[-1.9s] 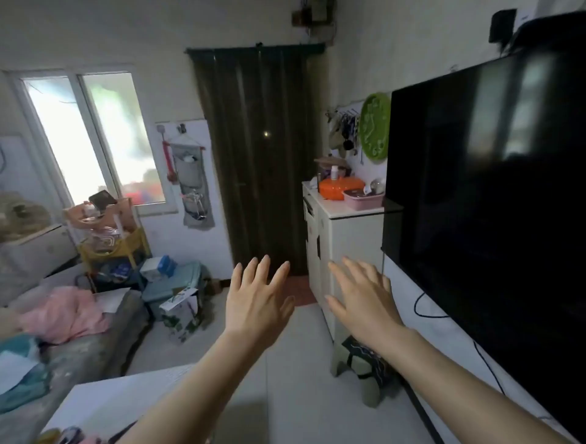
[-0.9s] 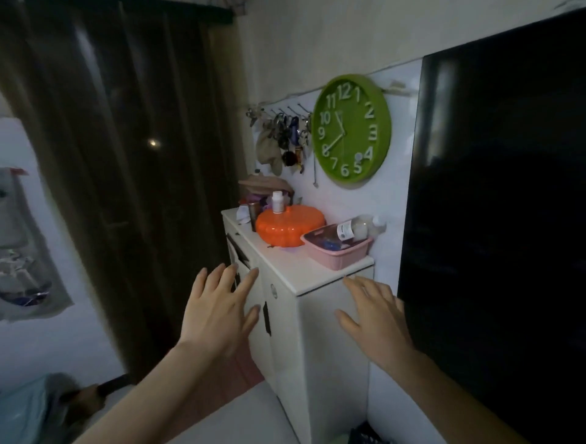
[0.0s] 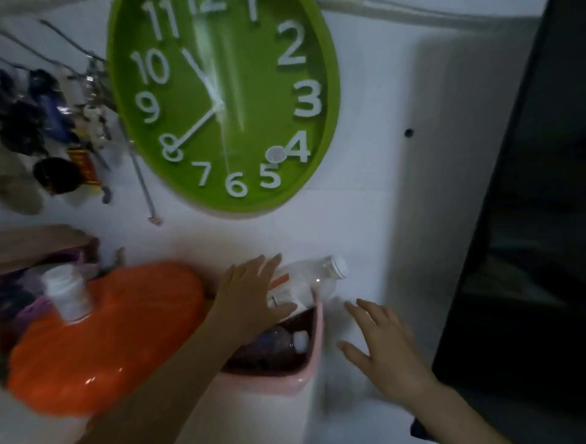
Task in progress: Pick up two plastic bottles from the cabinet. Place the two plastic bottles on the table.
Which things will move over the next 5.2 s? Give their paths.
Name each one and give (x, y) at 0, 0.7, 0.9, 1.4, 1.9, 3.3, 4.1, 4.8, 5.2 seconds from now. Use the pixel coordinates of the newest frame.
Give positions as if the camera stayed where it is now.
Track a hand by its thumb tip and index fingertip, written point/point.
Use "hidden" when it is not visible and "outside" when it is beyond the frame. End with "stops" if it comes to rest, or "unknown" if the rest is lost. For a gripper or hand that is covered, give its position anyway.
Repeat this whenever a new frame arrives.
large clear plastic bottle with orange and white label: (277, 293) (249, 256) (223, 256) (199, 252) outside hidden hidden hidden hidden
small clear plastic bottle with blue label: (267, 346) (267, 346) (251, 345) (276, 304) outside hidden hidden hidden hidden
white bottle cap: (337, 267) (315, 227) (285, 227) (267, 212) outside hidden hidden hidden hidden
left hand: (294, 305)/(279, 252) (261, 285)/(260, 217) (233, 286)/(232, 219) (211, 284)/(205, 209) outside unknown
right hand: (337, 336)/(343, 296) (277, 340)/(296, 302) (254, 352)/(267, 299) (259, 328)/(283, 295) unknown

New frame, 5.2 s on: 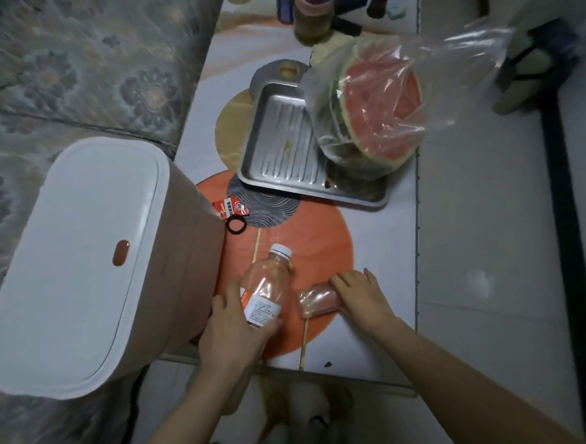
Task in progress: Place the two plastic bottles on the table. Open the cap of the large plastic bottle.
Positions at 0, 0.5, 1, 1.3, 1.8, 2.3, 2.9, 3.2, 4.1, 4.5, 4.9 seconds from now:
large clear plastic bottle with orange and white label: (255, 318) (267, 315) (386, 394) hidden hidden hidden hidden hidden (307, 324) (291, 317) (284, 320)
small clear plastic bottle with blue label: (324, 299) (333, 298) (344, 297) (344, 297) (344, 297) (344, 297) (344, 297) (344, 297) (344, 297) (344, 297) (332, 295)
white bottle cap: (281, 251) (300, 245) (558, 187) hidden hidden hidden hidden hidden (404, 258) (380, 264) (386, 264)
left hand: (284, 319)/(239, 275) (300, 323)/(257, 270) outside/(402, 205) unknown
right hand: (337, 298)/(331, 280) (346, 302)/(346, 260) (581, 173)/(527, 194) unknown

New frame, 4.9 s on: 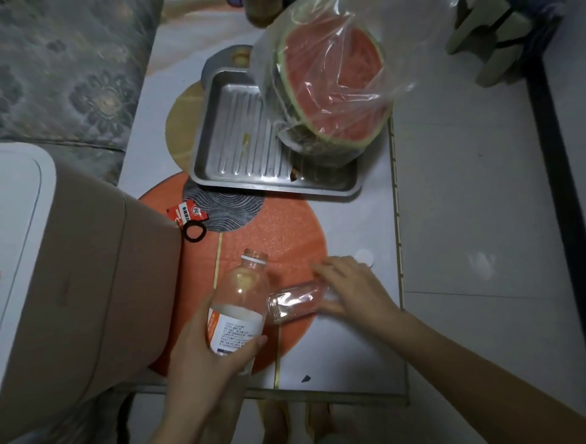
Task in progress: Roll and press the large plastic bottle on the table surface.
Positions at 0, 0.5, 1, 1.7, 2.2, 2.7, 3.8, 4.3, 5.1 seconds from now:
large clear plastic bottle with orange and white label: (233, 341) (223, 350) (240, 335) (256, 302) (269, 301) (268, 292) (265, 290) (276, 292) (276, 286)
small clear plastic bottle with blue label: (302, 300) (294, 239) (291, 225) (300, 215) stops
left hand: (268, 347)/(232, 293) (260, 366)/(215, 304) (270, 319)/(221, 300) (257, 287)/(226, 309) (263, 277)/(253, 251) (252, 268)/(250, 266) (256, 266)/(252, 247) (267, 265)/(262, 244) (273, 256)/(269, 240)
right hand: (311, 304)/(309, 263) (301, 252)/(293, 219) (288, 249)/(293, 209) (282, 336)/(277, 283) (284, 264)/(291, 270) (278, 254)/(290, 286) (270, 253)/(286, 240) (276, 267)/(292, 249) (281, 259)/(291, 257)

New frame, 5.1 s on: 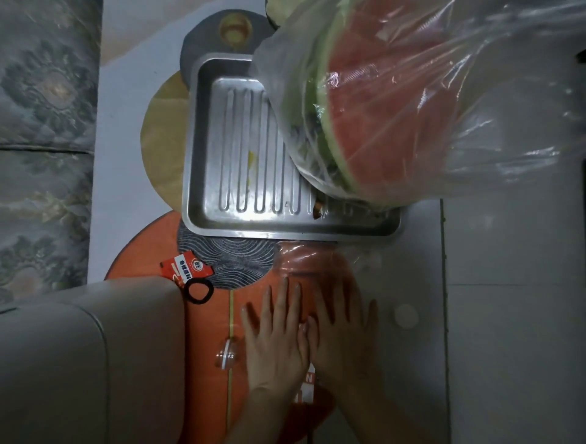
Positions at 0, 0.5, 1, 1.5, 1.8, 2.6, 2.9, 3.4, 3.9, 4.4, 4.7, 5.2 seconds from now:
large clear plastic bottle with orange and white label: (307, 363) (306, 367) (314, 406) (320, 399) (320, 394) (323, 397) (323, 395) (322, 387) (326, 396) (308, 410) (313, 398) (316, 418)
left hand: (300, 325)/(291, 294) (298, 321)/(288, 287) (306, 354)/(296, 318) (318, 370)/(311, 329) (318, 367)/(309, 327) (318, 369)/(306, 330) (318, 367)/(305, 329) (318, 362)/(306, 325) (319, 369)/(306, 328) (302, 409)/(227, 403) (304, 394)/(239, 373) (295, 399)/(247, 366)
right hand: (310, 329)/(318, 313) (305, 321)/(316, 300) (327, 368)/(342, 343) (326, 375)/(342, 348) (325, 367)/(342, 342) (326, 353)/(344, 314) (315, 366)/(340, 320) (324, 354)/(343, 322) (328, 346)/(341, 307) (339, 371)/(351, 325) (341, 362)/(360, 329) (385, 341)/(406, 297)

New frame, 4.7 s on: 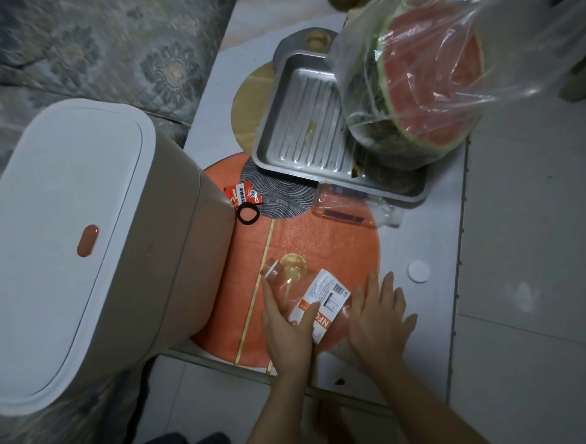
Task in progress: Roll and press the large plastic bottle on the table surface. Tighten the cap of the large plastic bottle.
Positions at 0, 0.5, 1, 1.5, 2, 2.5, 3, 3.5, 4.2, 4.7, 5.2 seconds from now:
large clear plastic bottle with orange and white label: (325, 311) (328, 310) (338, 323) (356, 421) hidden hidden hidden hidden hidden hidden hidden
white bottle cap: (418, 271) (415, 261) (411, 249) (515, 216) hidden hidden hidden hidden hidden hidden hidden
left hand: (319, 302)/(269, 273) (313, 294)/(282, 252) (329, 291)/(309, 236) (384, 361)/(402, 243) unknown
right hand: (355, 287)/(376, 269) (397, 279)/(422, 242) (398, 251)/(398, 228) (534, 242)/(484, 172) unknown

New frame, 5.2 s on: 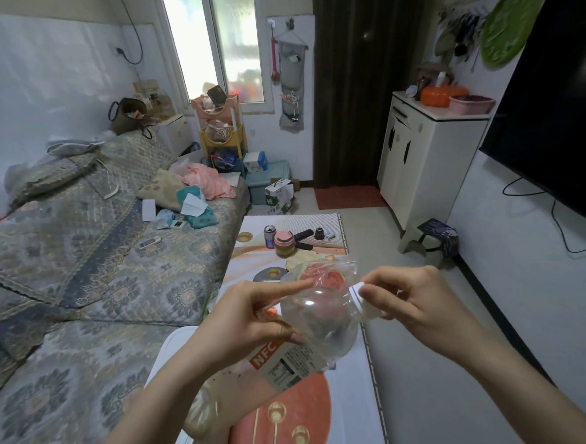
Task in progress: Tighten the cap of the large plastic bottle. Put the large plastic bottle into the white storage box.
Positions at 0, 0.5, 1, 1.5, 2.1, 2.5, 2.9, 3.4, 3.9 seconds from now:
large clear plastic bottle with orange and white label: (277, 352) (272, 352) (264, 358) (254, 361) (272, 392) (271, 404) (265, 406) (257, 406) (234, 388)
white bottle cap: (363, 299) (352, 307) (338, 307) (319, 306) (273, 305) (267, 328) (268, 338) (266, 335) (248, 314)
white storage box lid: (171, 350) (171, 350) (171, 350) (171, 350) (171, 350) (160, 377) (155, 366) (147, 364) (114, 347)
left hand: (301, 338)/(319, 282) (296, 340)/(309, 282) (281, 348)/(294, 292) (277, 348)/(282, 296) (268, 363)/(253, 331) (216, 394)/(193, 371) (204, 415)/(196, 390) (198, 419)/(194, 382) (141, 394)/(128, 363)
right hand: (358, 288)/(358, 297) (352, 313)/(341, 292) (335, 313)/(323, 292) (316, 305)/(311, 302) (279, 387)/(278, 354) (279, 402)/(280, 375) (271, 410)/(276, 384) (262, 402)/(270, 381) (240, 383)/(252, 363)

